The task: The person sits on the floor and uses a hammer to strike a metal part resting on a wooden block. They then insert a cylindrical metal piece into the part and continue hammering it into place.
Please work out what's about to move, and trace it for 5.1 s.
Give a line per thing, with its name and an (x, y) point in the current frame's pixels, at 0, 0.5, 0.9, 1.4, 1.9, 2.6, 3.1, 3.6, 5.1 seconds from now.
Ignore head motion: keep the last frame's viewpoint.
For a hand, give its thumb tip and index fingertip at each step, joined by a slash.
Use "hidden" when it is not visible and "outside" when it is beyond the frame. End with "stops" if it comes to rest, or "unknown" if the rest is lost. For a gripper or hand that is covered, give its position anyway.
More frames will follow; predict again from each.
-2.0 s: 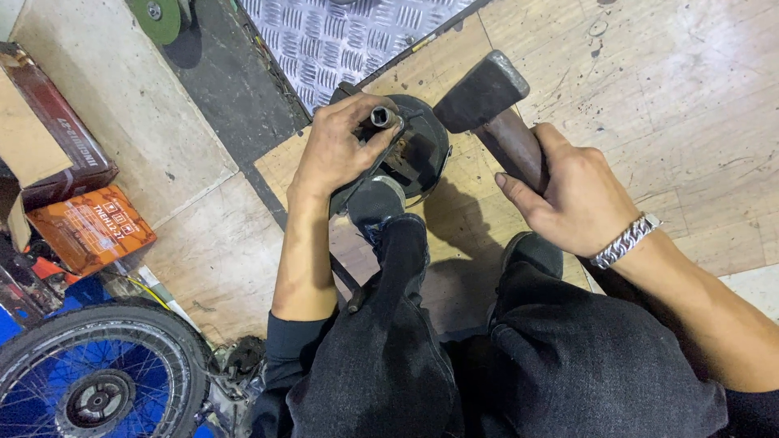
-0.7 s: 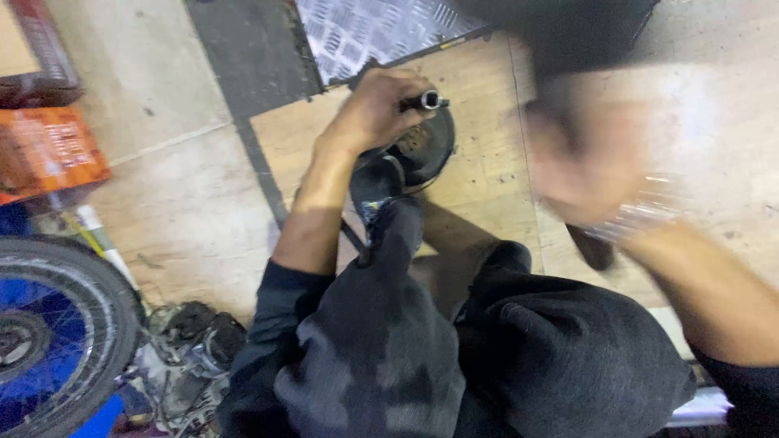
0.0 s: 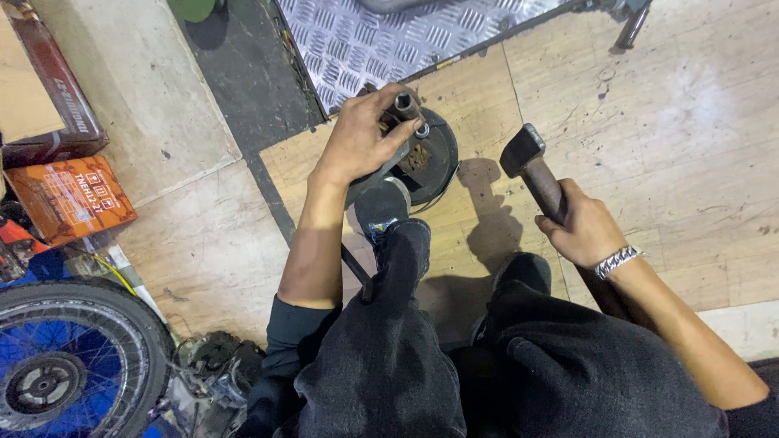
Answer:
sledge hammer with wooden handle: (548, 195) (535, 201) (541, 202) (549, 180) (774, 108) (550, 185) (532, 189) (531, 190) (546, 187)
cylindrical steel socket: (405, 105) (412, 126) (415, 133) (417, 128) (422, 124) (389, 93) (384, 101) (395, 109) (412, 135)
left hand: (413, 122)/(415, 102) (417, 138)/(425, 112) (416, 142)/(427, 118) (422, 144)/(427, 118) (424, 138)/(425, 125) (412, 106)/(406, 85) (402, 106)/(393, 102) (412, 116)/(401, 103) (418, 134)/(426, 118)
right hand: (540, 224)/(552, 199) (527, 231)/(538, 207) (535, 229)/(545, 224) (532, 210)/(555, 181) (515, 199)/(538, 177) (537, 207)/(559, 207) (533, 218)/(558, 224) (532, 219)/(559, 222) (535, 222)/(554, 219)

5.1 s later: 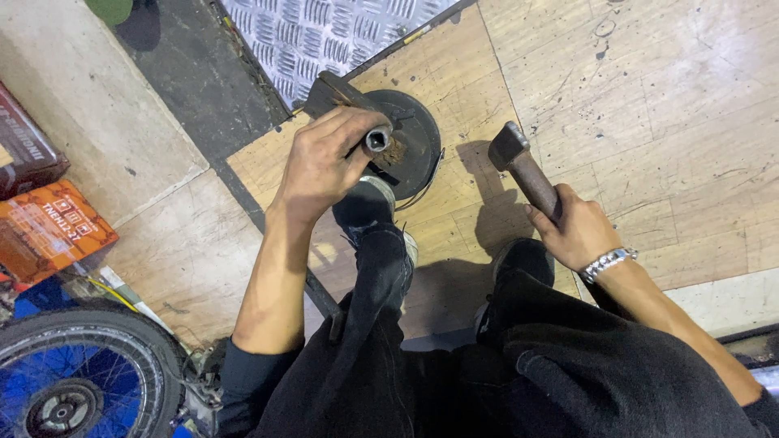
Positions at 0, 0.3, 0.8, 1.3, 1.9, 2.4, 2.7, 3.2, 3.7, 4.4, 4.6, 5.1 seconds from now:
sledge hammer with wooden handle: (536, 187) (525, 218) hidden (499, 266) (608, 192) (559, 228) stops
cylindrical steel socket: (376, 141) (370, 146) (362, 151) (468, 256) (438, 156) stops
metal motorcycle center stand: (343, 201) (343, 201) (343, 201) (343, 201) (343, 176) (297, 213) (250, 266) (283, 284) (296, 298) (314, 283) (316, 281) (328, 244)
left hand: (381, 141)/(388, 124) (384, 144)/(383, 118) (384, 144)/(383, 123) (385, 142)/(387, 121) (359, 219)/(335, 167) (313, 271)/(293, 208) (275, 315)/(272, 250) (273, 369)/(284, 294) (306, 365)/(290, 309) (324, 349)/(313, 303) (329, 338)/(319, 301) (308, 284)/(317, 250)
right hand: (529, 214)/(550, 208) (524, 227)/(553, 193) (635, 191)/(655, 176) (520, 198)/(561, 190) (600, 208)/(638, 189) (613, 180)/(642, 141) (367, 258)/(391, 160) (318, 300)/(336, 184) (328, 318)/(337, 193) (345, 308)/(358, 180) (338, 309)/(356, 175) (359, 237)/(402, 170)

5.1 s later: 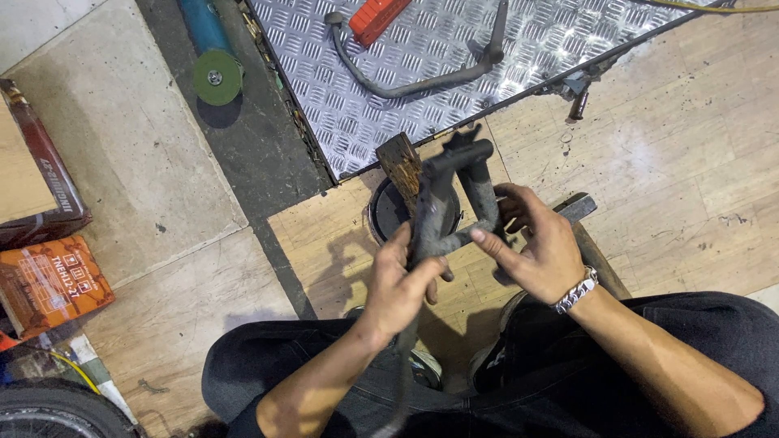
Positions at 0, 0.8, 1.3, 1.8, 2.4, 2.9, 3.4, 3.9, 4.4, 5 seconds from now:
metal motorcycle center stand: (450, 237) (454, 235) (453, 234) (450, 234) (450, 233) (445, 245) (451, 241) (454, 253) (445, 257) (435, 276)
left hand: (442, 263)/(441, 243) (440, 260)/(440, 241) (436, 260)/(433, 223) (437, 258)/(431, 219) (437, 259)/(432, 225) (457, 269)/(445, 230) (437, 257)/(430, 238) (425, 255)/(426, 259) (402, 221)/(410, 233) (385, 231)/(382, 244)
right hand: (471, 234)/(495, 191) (492, 218)/(500, 194) (490, 220)/(499, 193) (486, 219)/(496, 192) (482, 220)/(492, 192) (448, 238)/(464, 195) (479, 228)/(493, 215) (474, 247)/(477, 235) (475, 253)/(489, 252) (478, 291)/(485, 267)

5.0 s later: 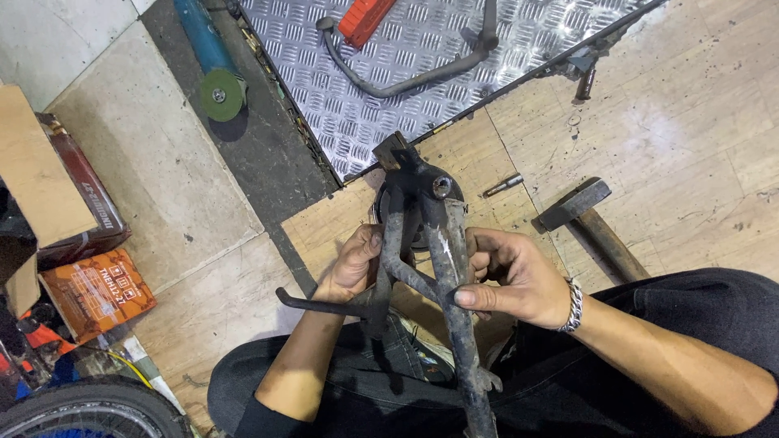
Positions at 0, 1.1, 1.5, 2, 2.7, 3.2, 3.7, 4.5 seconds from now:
metal motorcycle center stand: (420, 277) (420, 275) (423, 255) stops
left hand: (379, 233)/(377, 245) (385, 232)/(384, 250) (375, 224)/(384, 223) (375, 227)/(380, 217) (380, 228)/(391, 220) (376, 228)/(385, 220) stops
right hand: (454, 293)/(464, 268) (449, 296)/(462, 269) (458, 264)/(468, 246) (443, 254)/(461, 241) (453, 271)/(469, 249) (454, 271)/(472, 248) (455, 266)/(473, 243) (456, 262)/(471, 241)

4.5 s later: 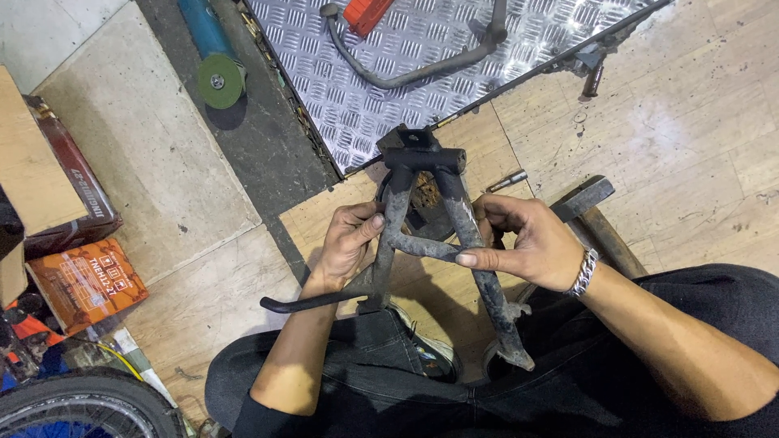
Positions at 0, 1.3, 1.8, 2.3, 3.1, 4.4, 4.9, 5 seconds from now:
metal motorcycle center stand: (427, 246) (428, 235) (430, 233) (431, 229) (431, 229) (341, 217) (315, 229) (317, 229)
worn wooden block: (420, 184) (420, 184) (420, 184) (420, 184) (420, 184) (393, 177) (407, 177) (408, 174)
left hand: (379, 220)/(388, 215) (386, 215)/(388, 206) (394, 216)/(393, 206) (412, 226)/(402, 206) (412, 221)/(403, 204) (322, 250)/(322, 246) (321, 268)/(309, 261) (324, 268)/(312, 264)
right hand: (464, 257)/(480, 235) (455, 233)/(471, 223) (458, 229)/(473, 223) (462, 214)/(485, 221) (458, 213)/(483, 222) (369, 208)/(380, 210) (413, 219)/(424, 181) (417, 218)/(426, 180)

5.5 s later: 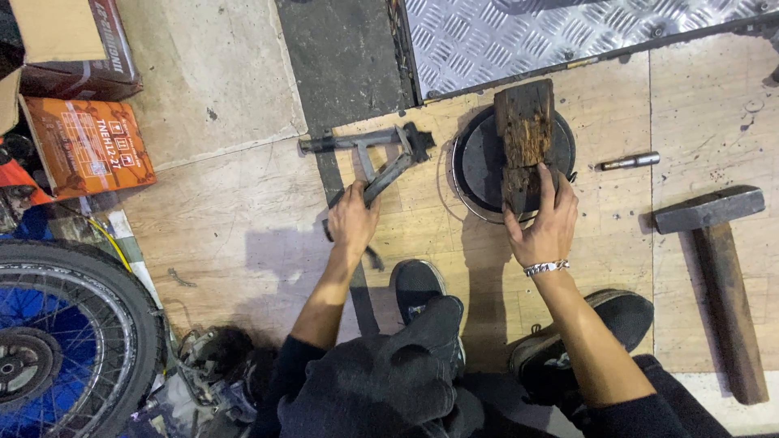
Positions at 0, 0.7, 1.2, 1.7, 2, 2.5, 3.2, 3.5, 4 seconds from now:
metal motorcycle center stand: (369, 163) (369, 185) (366, 171) (362, 156) (332, 130) (294, 85) (245, 44) (234, 32) outside
left hand: (378, 201)/(364, 191) (366, 160)/(359, 163) (326, 145)/(309, 154) (372, 163)/(363, 165) (344, 134)/(335, 139) (307, 91)/(299, 95) (259, 56)/(254, 62) (250, 43)/(250, 52) outside
right hand: (506, 206)/(542, 165) (507, 205)/(544, 166) (506, 202)/(541, 165) (506, 207)/(541, 165) (464, 219)/(442, 180) (472, 222)/(449, 162) outside outside outside

